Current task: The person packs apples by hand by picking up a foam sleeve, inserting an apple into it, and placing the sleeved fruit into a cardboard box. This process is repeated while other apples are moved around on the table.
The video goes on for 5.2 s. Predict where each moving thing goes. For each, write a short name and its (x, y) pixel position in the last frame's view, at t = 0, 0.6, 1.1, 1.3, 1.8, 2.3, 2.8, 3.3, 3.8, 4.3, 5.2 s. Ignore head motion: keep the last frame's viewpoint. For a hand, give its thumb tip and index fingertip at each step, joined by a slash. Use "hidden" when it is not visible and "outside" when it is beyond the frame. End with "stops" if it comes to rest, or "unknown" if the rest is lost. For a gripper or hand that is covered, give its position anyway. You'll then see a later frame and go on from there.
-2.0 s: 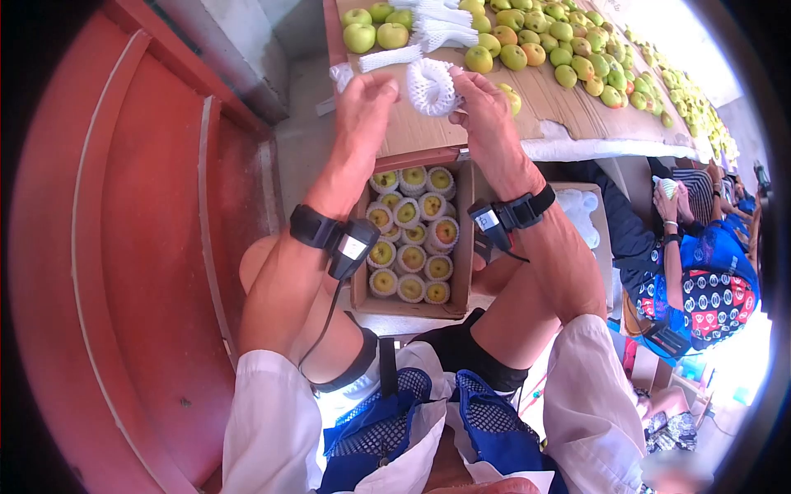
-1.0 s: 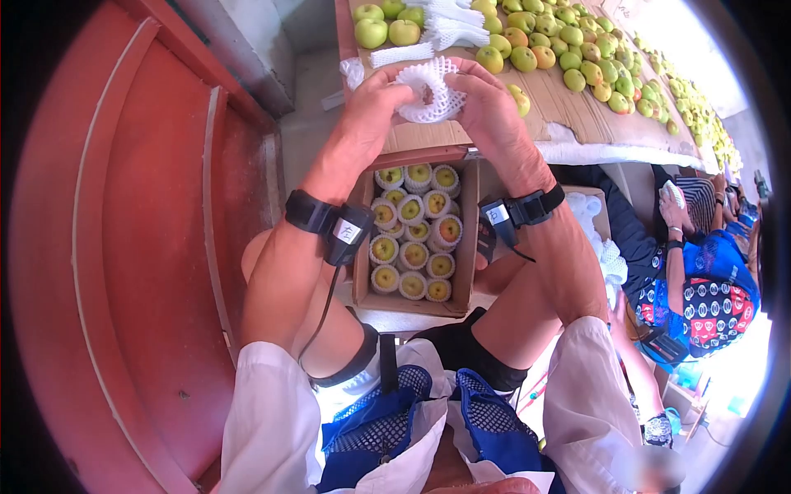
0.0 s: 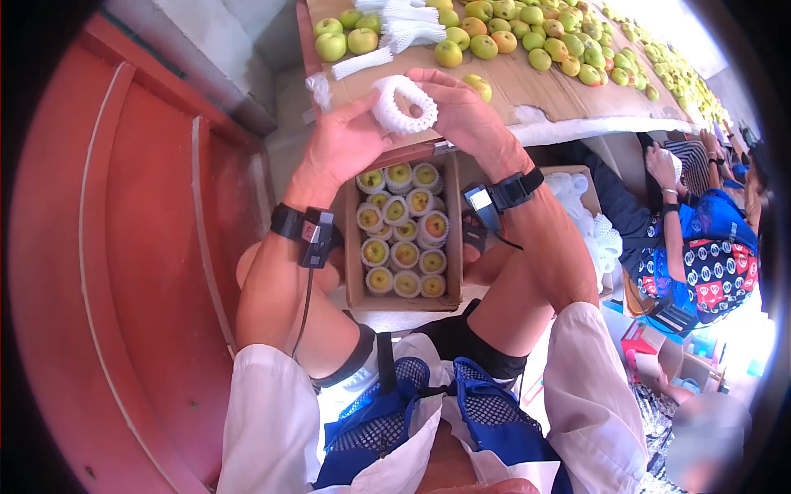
white foam net sleeve: (403, 105) (473, 85) (482, 83) (482, 89) (438, 96) (410, 107) (411, 107) (408, 108) (407, 110) (401, 107) (415, 97)
yellow-green apple: (477, 90) (477, 90) (477, 90) (485, 88) (439, 90) (410, 100) (410, 100) (408, 100) (407, 103) (402, 99) (416, 94)
left hand: (372, 88)/(397, 81) (456, 70)/(466, 69) (470, 65)/(471, 71) (467, 68)/(469, 75) (416, 72)/(418, 81) (385, 85)/(390, 93) (384, 86)/(384, 92) (382, 85)/(381, 90) (399, 88)/(394, 99) (392, 90)/(397, 96) (395, 86)/(405, 78)
right hand: (423, 84)/(407, 81) (497, 62)/(477, 56) (500, 68)/(498, 66) (496, 72)/(496, 70) (456, 75)/(453, 67) (421, 84)/(422, 73) (425, 86)/(426, 81) (428, 90)/(424, 84) (425, 90)/(421, 84) (418, 82)/(417, 74) (438, 52)/(428, 55)

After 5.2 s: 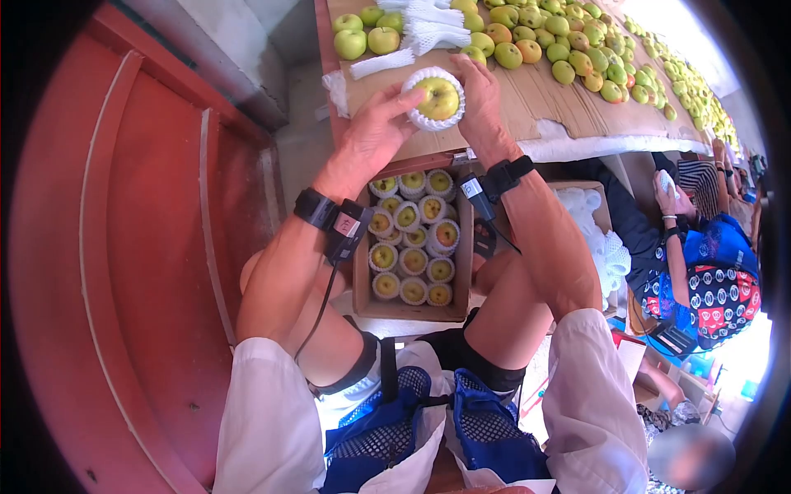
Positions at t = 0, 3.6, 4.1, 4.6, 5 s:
white foam net sleeve: (434, 101) hidden hidden (423, 253) (414, 257)
yellow-green apple: (436, 99) hidden hidden (424, 252) (415, 254)

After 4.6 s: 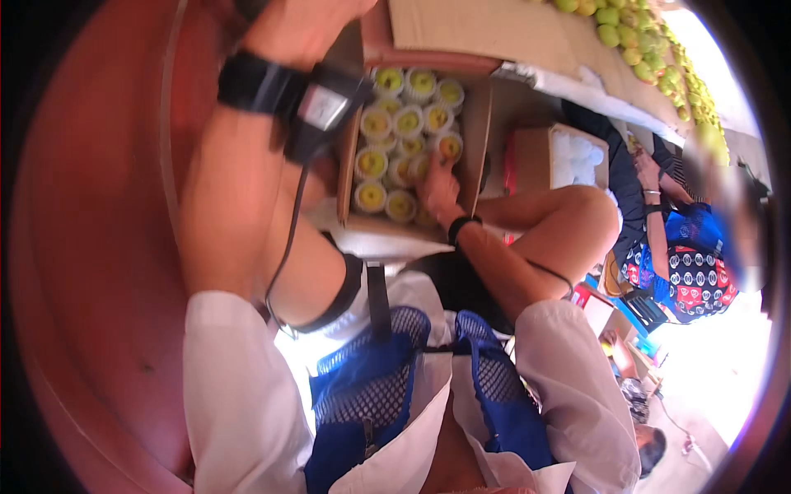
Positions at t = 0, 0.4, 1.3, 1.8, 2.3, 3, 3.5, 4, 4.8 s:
right hand: (415, 182)/(433, 154) (417, 177)/(432, 153) outside outside outside outside outside outside outside

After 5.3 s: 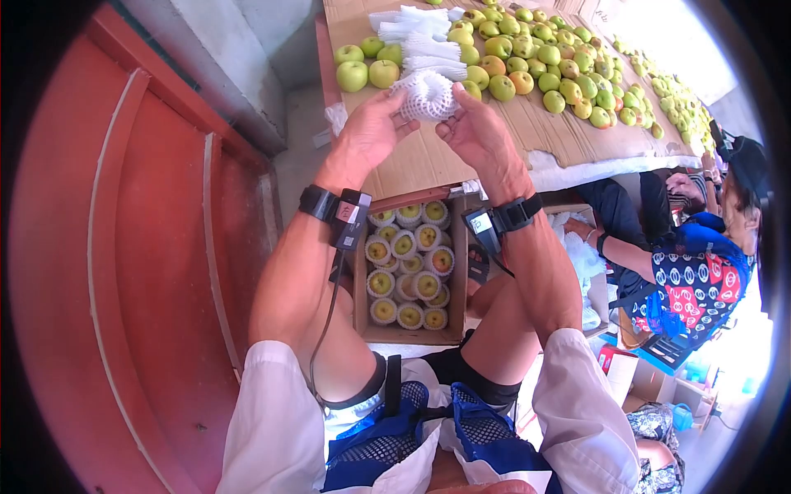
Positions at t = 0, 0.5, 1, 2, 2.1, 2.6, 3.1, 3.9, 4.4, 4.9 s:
white foam net sleeve: (426, 96) (424, 102) (426, 104) (408, 98) (408, 99) (422, 101) (428, 118) (404, 117) (386, 101) (391, 102)
green apple: (470, 91) (470, 91) (470, 91) (470, 91) (470, 91) (470, 91) (470, 91) (467, 92) (452, 98) (427, 133)
left hand: (404, 90)/(412, 82) (402, 91)/(411, 84) (407, 98)/(411, 93) (393, 95)/(394, 88) (392, 94)/(392, 87) (406, 95)/(413, 86) (400, 105)/(414, 107) (386, 105)/(392, 100) (364, 92)/(375, 89) (368, 94)/(378, 90)
right hand: (457, 86)/(444, 85) (447, 91)/(430, 89) (445, 97)/(433, 97) (426, 102)/(425, 103) (424, 101)/(424, 103) (446, 91)/(437, 91) (446, 103)/(434, 105) (457, 100)/(483, 84) (469, 89)/(453, 90) (431, 126)/(430, 133)

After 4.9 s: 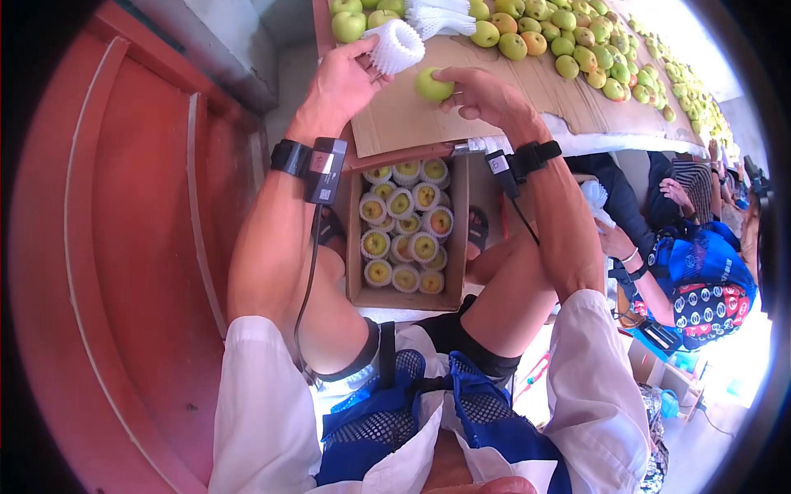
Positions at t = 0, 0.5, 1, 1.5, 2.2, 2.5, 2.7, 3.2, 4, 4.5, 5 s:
white foam net sleeve: (394, 48) (401, 52) (423, 60) (425, 64) (430, 95) (429, 94) (431, 88) (441, 80) (449, 71) (464, 65) (459, 68)
green apple: (434, 84) (430, 96) (429, 96) (429, 96) (432, 90) (431, 88) (433, 82) (441, 72) (448, 61) (467, 55) (462, 60)
left hand: (369, 38)/(380, 36) (378, 42)/(385, 39) (395, 47)/(413, 43) (402, 50)/(416, 42) (405, 78)/(412, 83) (405, 77)/(409, 81) (405, 70)/(409, 72) (415, 67)/(422, 67) (418, 57)/(422, 58) (429, 53)/(435, 55) (448, 59)/(449, 58)
right hand: (439, 76)/(436, 85) (432, 79)/(437, 85) (449, 49)/(438, 59) (451, 43)/(439, 45) (448, 72)/(452, 82) (450, 68)/(448, 78) (453, 60)/(452, 70) (465, 50)/(464, 57) (481, 39)/(473, 43) (508, 34)/(483, 40) (504, 32)/(480, 36)

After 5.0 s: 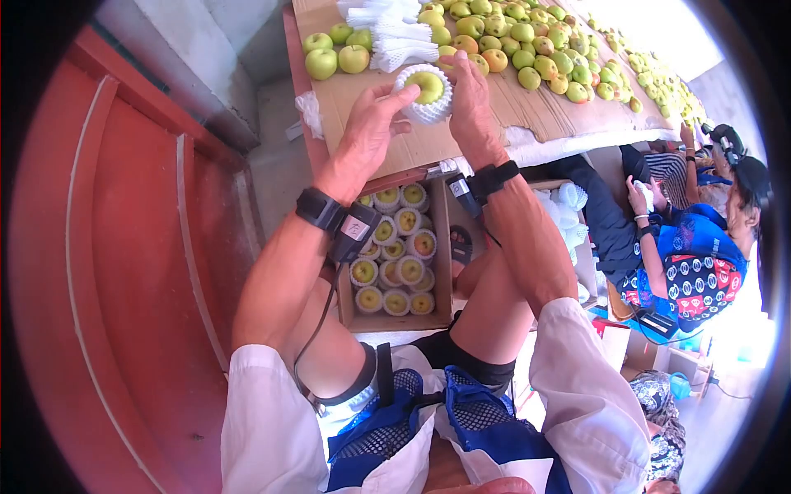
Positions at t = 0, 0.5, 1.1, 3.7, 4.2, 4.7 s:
white foam net sleeve: (424, 95) (431, 93) (430, 103) hidden hidden (393, 247)

